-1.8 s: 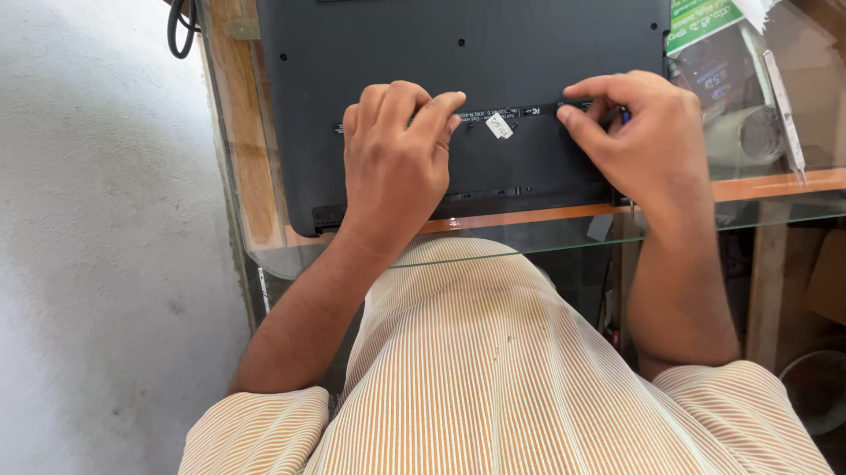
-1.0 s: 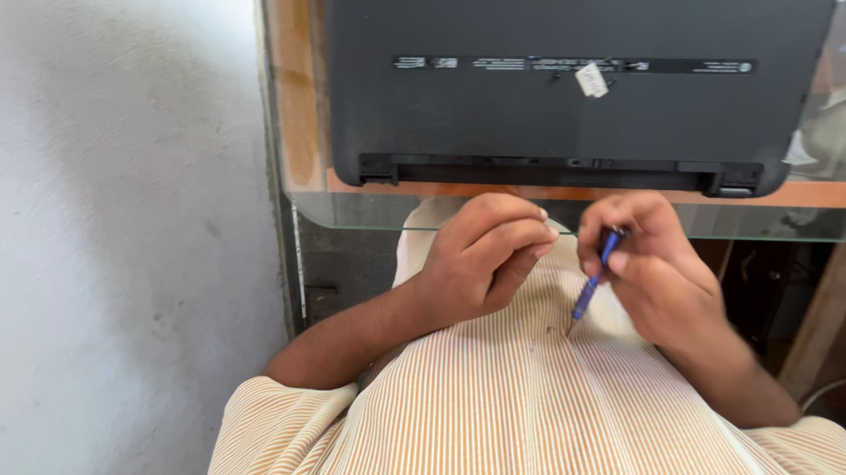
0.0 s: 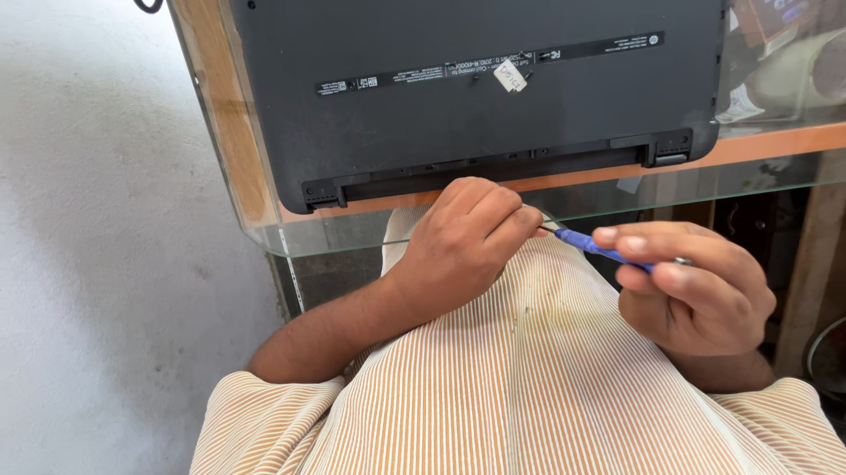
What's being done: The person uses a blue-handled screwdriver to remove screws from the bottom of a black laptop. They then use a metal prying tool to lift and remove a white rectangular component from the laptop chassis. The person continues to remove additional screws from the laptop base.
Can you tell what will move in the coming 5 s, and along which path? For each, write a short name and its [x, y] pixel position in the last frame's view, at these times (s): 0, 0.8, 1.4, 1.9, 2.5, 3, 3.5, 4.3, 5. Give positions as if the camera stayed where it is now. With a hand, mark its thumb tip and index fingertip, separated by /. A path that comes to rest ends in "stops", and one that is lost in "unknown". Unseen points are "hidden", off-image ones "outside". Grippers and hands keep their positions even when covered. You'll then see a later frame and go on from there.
blue-handled precision screwdriver: [611, 249] [622, 143] [667, 126] [624, 158] [611, 145] [610, 141] [609, 150] [586, 165] outside
left hand: [537, 233]/[533, 216] [585, 156]/[578, 139] [583, 146]/[584, 137] [567, 150]/[573, 144] [576, 155]/[567, 141] [570, 157]/[555, 147] [574, 163]/[559, 149] [556, 161]/[549, 149] outside
right hand: [620, 267]/[652, 250] [651, 141]/[653, 131] [635, 160]/[659, 127] [624, 165]/[620, 145] [635, 132]/[631, 121] [632, 130]/[634, 116] [627, 141]/[631, 126] [604, 152]/[617, 142] outside

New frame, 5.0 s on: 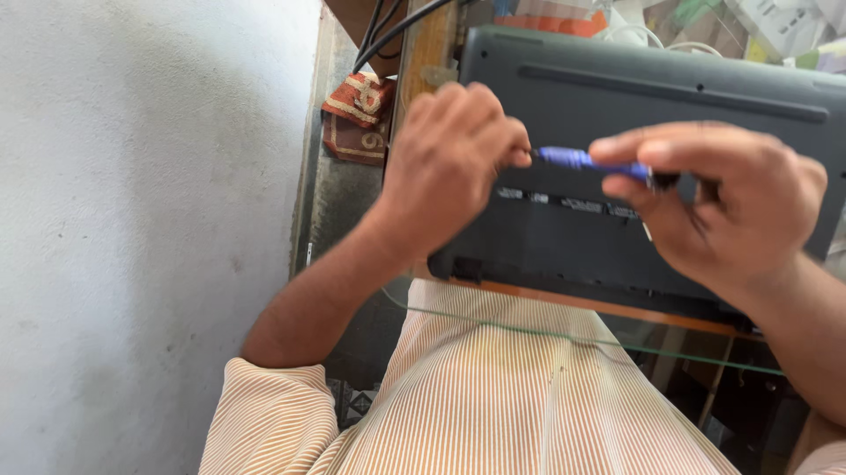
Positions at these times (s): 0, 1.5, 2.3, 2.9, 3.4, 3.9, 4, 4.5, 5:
blue-handled precision screwdriver: [598, 162] outside outside outside [773, 23] outside outside [806, 252] [739, 149]
left hand: [528, 152]/[511, 150] outside outside outside [581, 139]/[561, 125] [659, 245]/[654, 220] [663, 237]/[658, 208] [662, 234]/[651, 238] [579, 147]/[564, 139]
right hand: [604, 182]/[636, 152] outside outside outside [789, 39]/outside outside outside [822, 235]/outside [760, 145]/[825, 93]

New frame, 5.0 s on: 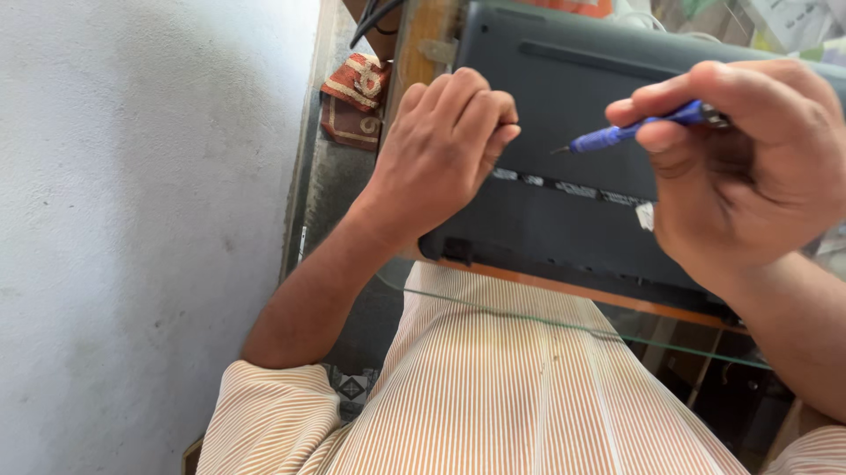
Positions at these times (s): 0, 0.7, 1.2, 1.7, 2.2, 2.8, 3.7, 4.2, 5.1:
blue-handled precision screwdriver: [637, 129] [490, 30] [466, 41] [447, 52] hidden hidden outside [770, 199] [812, 266]
left hand: [516, 129]/[502, 121] [444, 82]/[446, 70] [436, 85]/[445, 70] [455, 101]/[446, 73] [450, 66]/[443, 45] [453, 70]/[446, 37] [455, 93]/[443, 39] [483, 137]/[472, 72] [596, 193]/[591, 186]
right hand: [657, 127]/[699, 79] [498, 36]/outside [486, 41]/[473, 36] [450, 69]/[434, 21] [442, 50]/outside [439, 67]/[418, 19] outside [795, 198]/[829, 175] [839, 272]/outside

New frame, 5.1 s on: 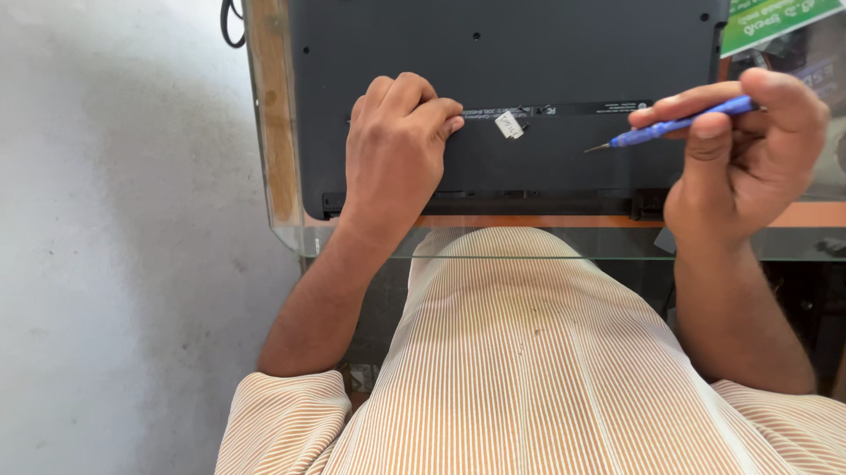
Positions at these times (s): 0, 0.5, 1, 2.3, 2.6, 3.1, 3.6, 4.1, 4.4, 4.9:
blue-handled precision screwdriver: [674, 125] [685, 142] [593, 163] [611, 145] outside outside outside outside outside outside
left hand: [462, 113]/[457, 108] [413, 112]/[431, 104] [257, 181]/[240, 173] [368, 39]/outside outside [448, 14]/outside [457, 17]/outside [465, 4]/outside [468, 18]/outside [460, 31]/outside
right hand: [703, 124]/[743, 80] [712, 127]/[742, 81] [600, 179]/[616, 142] [638, 150]/[691, 112] outside outside [504, 13]/outside outside [489, 8]/outside outside

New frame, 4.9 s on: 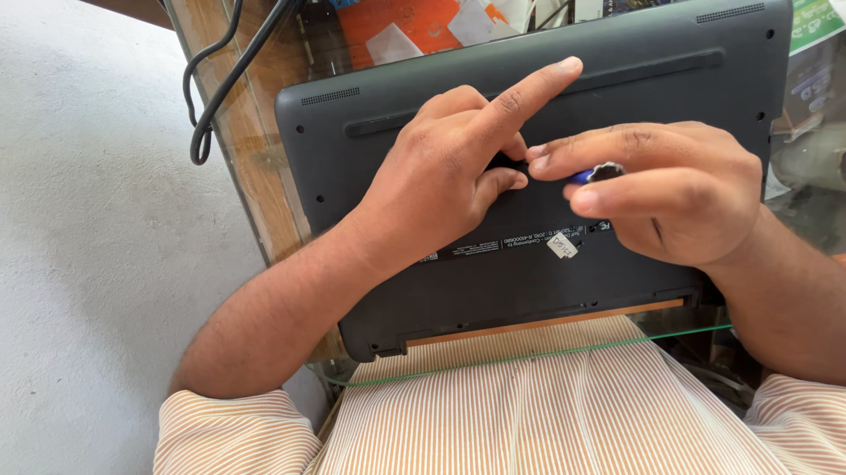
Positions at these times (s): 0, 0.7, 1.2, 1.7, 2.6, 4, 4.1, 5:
blue-handled precision screwdriver: [586, 175] [551, 159] [525, 190] [522, 184] [518, 174] [527, 183] stops
left hand: [524, 178]/[568, 59] [515, 180]/[528, 151] [529, 179]/[525, 156] [516, 186]/[528, 153] [553, 194]/[540, 181] [561, 214]/[551, 195] [565, 215]/[553, 196] [558, 214]/[545, 192]
right hand: [575, 178]/[579, 184] [559, 169]/[543, 186] [526, 225]/[514, 225] [531, 206]/[521, 205] unknown

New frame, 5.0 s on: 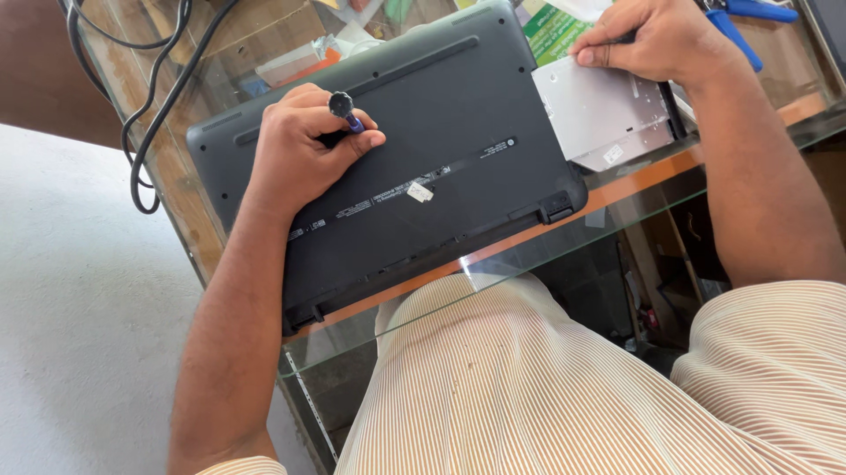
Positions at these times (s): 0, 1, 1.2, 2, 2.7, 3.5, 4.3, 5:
blue-handled precision screwdriver: [349, 115] [341, 123] [323, 106] [479, 54] hidden hidden hidden hidden
silver optical drive with black bezel: [608, 110] [591, 109] [592, 109] [606, 91] [603, 96] [601, 92] [601, 92] [591, 84]
left hand: [383, 139]/[368, 125] [376, 136]/[362, 123] [372, 121]/[365, 110] [475, 92]/[469, 48] [578, 87]/[559, 49] [588, 76]/[569, 40] [572, 73]/[555, 52] [592, 43]/outside
right hand: [573, 58]/[574, 48] [561, 46]/[566, 33] [559, 50]/[561, 29] [619, 91]/[670, 24] [703, 45]/[703, 14] [597, 171]/[630, 95] [623, 152]/[650, 70] [620, 131]/[639, 49]

